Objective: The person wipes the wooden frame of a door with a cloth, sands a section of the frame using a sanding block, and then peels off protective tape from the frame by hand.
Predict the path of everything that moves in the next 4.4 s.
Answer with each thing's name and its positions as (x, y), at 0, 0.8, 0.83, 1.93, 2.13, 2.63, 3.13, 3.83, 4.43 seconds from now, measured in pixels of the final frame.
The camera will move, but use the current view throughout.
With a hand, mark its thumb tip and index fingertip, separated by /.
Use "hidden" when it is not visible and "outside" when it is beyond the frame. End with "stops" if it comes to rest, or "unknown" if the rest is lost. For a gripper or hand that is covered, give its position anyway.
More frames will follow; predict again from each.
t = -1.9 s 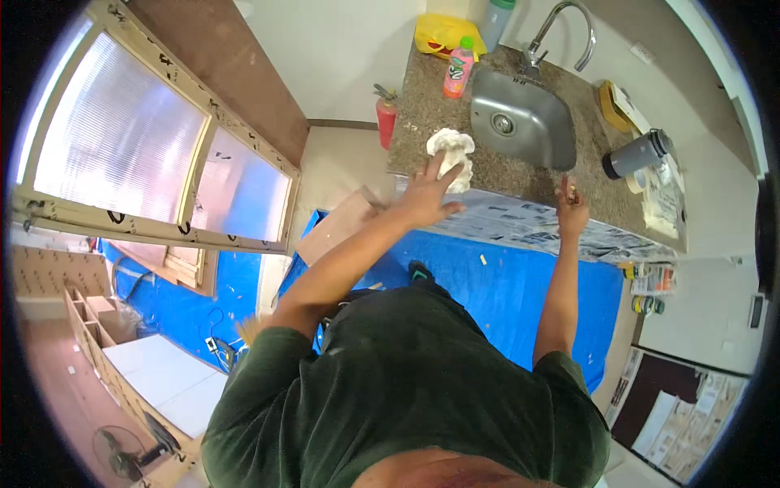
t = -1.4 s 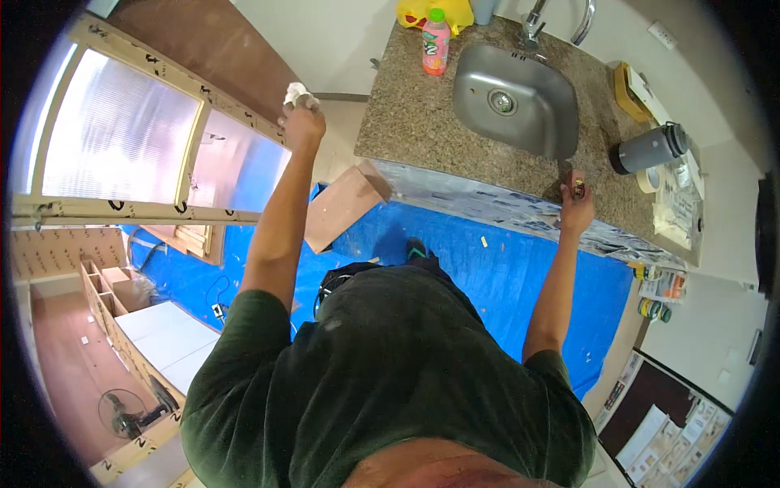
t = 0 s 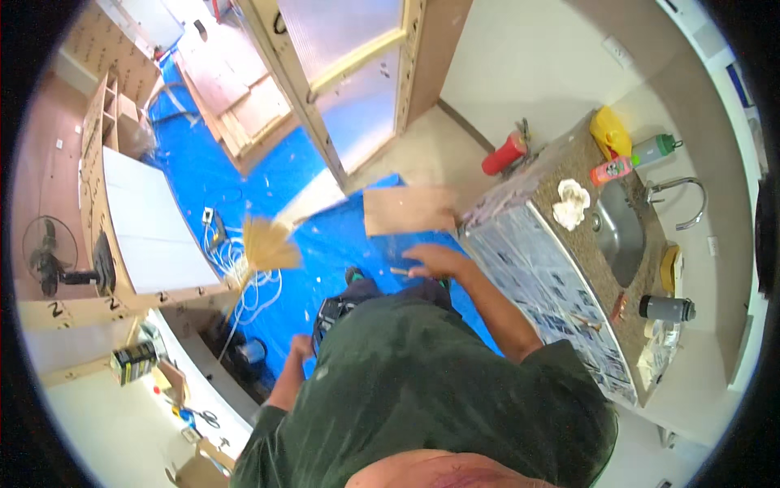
white cloth: (570, 204) (570, 204) (570, 204) (570, 204) (570, 204) (570, 204) (570, 204) (570, 204) (560, 181)
left hand: (315, 342)/(311, 344) (306, 265)/(303, 268) (307, 267)/(304, 271) (287, 254)/(287, 256) (278, 244)/(278, 241) (306, 175)/(300, 176) (317, 201)/(322, 216) (287, 204)/(294, 217) (287, 206)/(291, 207)
right hand: (411, 275)/(405, 255) (409, 264)/(412, 263) (411, 261)/(414, 260) (417, 296)/(420, 295) (408, 264)/(410, 267) (393, 119)/(394, 120) (378, 196)/(374, 207) (390, 205)/(393, 205) (557, 189)/(564, 188)

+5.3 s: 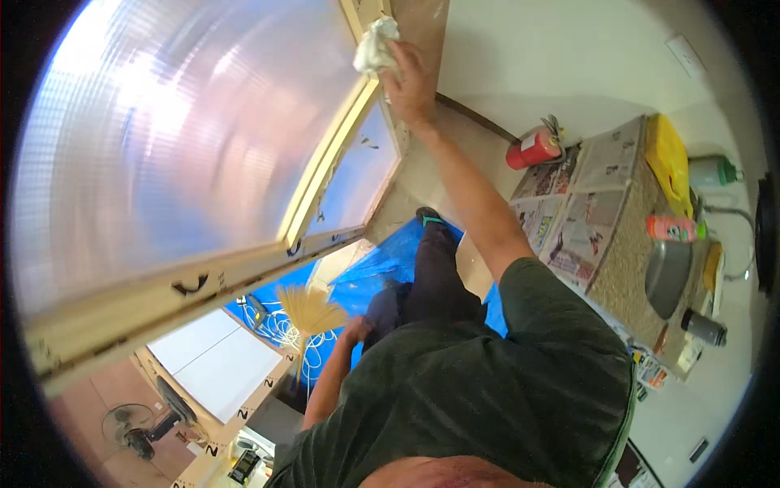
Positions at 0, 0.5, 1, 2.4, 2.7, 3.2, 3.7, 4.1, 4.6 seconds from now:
white cloth: (375, 46) (446, 176) (451, 173) (389, 107) (381, 92) (376, 106) (400, 138) (384, 100) (314, 193)
wooden door with ribbed translucent panels: (323, 159) (323, 159) (323, 159) (301, 145) (294, 173) (324, 196) (331, 191) (306, 149) (301, 145)
left hand: (375, 329)/(371, 329) (426, 279)/(423, 282) (392, 292)/(392, 288) (320, 239)/(302, 236) (320, 240)/(307, 238) (320, 238)/(305, 235) (324, 235)/(307, 231) stops
right hand: (387, 72)/(394, 47) (445, 171)/(449, 165) (447, 167)/(449, 164) (400, 119)/(396, 108) (383, 103)/(375, 96) (393, 100)/(379, 96) (399, 144)/(396, 139) (388, 92)/(379, 87) (317, 186)/(306, 181)

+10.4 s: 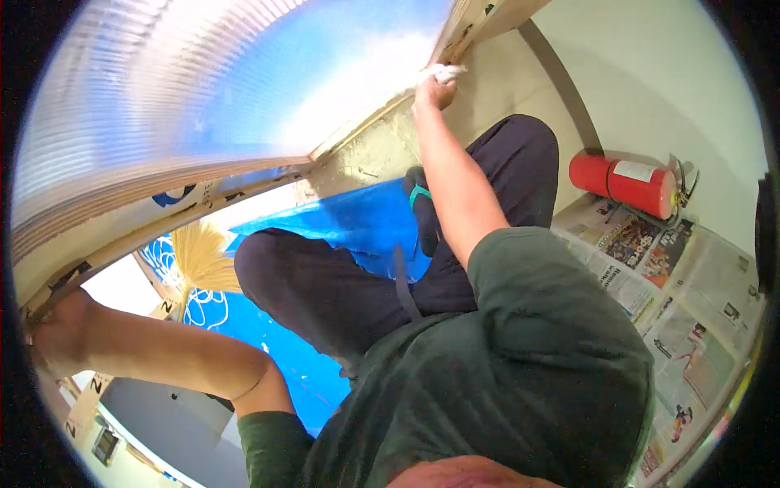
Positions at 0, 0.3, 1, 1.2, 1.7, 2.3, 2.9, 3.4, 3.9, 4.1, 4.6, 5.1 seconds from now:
white cloth: (441, 74) (428, 74) (441, 22) outside (64, 102) hidden hidden hidden (122, 333) (178, 290) (207, 279) (250, 255)
wooden door with ribbed translucent panels: hidden (194, 69) (168, 2) (142, 8) outside hidden hidden hidden hidden hidden hidden hidden
right hand: (433, 72)/(444, 75) (408, 83)/(426, 76) unknown

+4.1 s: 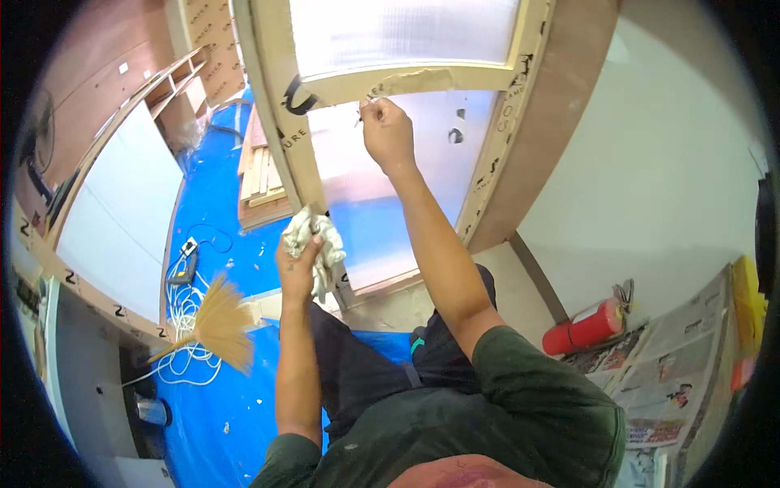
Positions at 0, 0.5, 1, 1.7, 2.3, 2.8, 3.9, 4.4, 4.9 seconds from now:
white cloth: (316, 245) (310, 268) (339, 273) (288, 300) (281, 297) (276, 303) (294, 319) stops
strip of printed protective tape: (402, 84) (527, 173) hidden hidden hidden hidden hidden hidden hidden
left hand: (318, 237)/(305, 215) (315, 260)/(308, 243) (343, 261)/(341, 249) (290, 287)/(287, 275) (283, 285)/(280, 273) (277, 287)/(274, 277) (295, 300)/(296, 296) stops
right hand: (362, 106)/(372, 122) (578, 220)/(578, 225) (445, 155)/(452, 144) (279, 138)/(284, 130) (303, 108)/(312, 107) (314, 176)/(322, 170) (305, 123)/(311, 113) (307, 126)/(310, 117) (305, 126)/(310, 124)

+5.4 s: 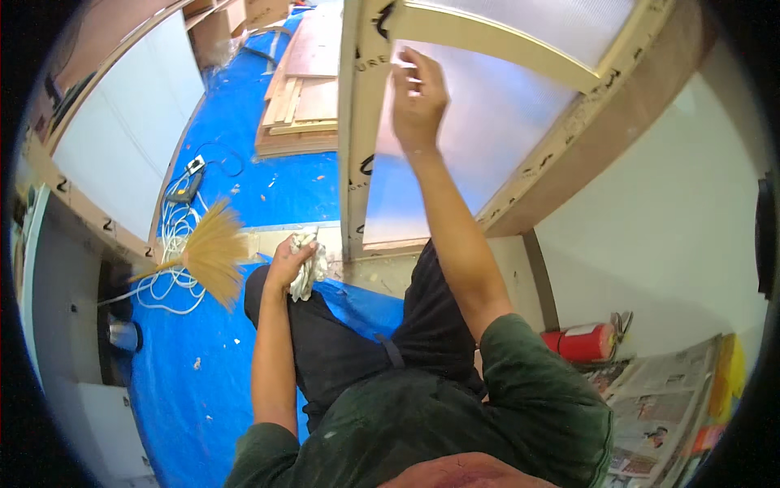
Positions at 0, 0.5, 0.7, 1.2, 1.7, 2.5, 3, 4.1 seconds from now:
right hand: (390, 67)/(396, 56) (364, 60)/(365, 61) (350, 63)/(354, 66) (370, 75)/(378, 63) (383, 81)/(386, 73) (372, 97)/(378, 87) (368, 99)/(375, 98) (362, 96)/(368, 92)

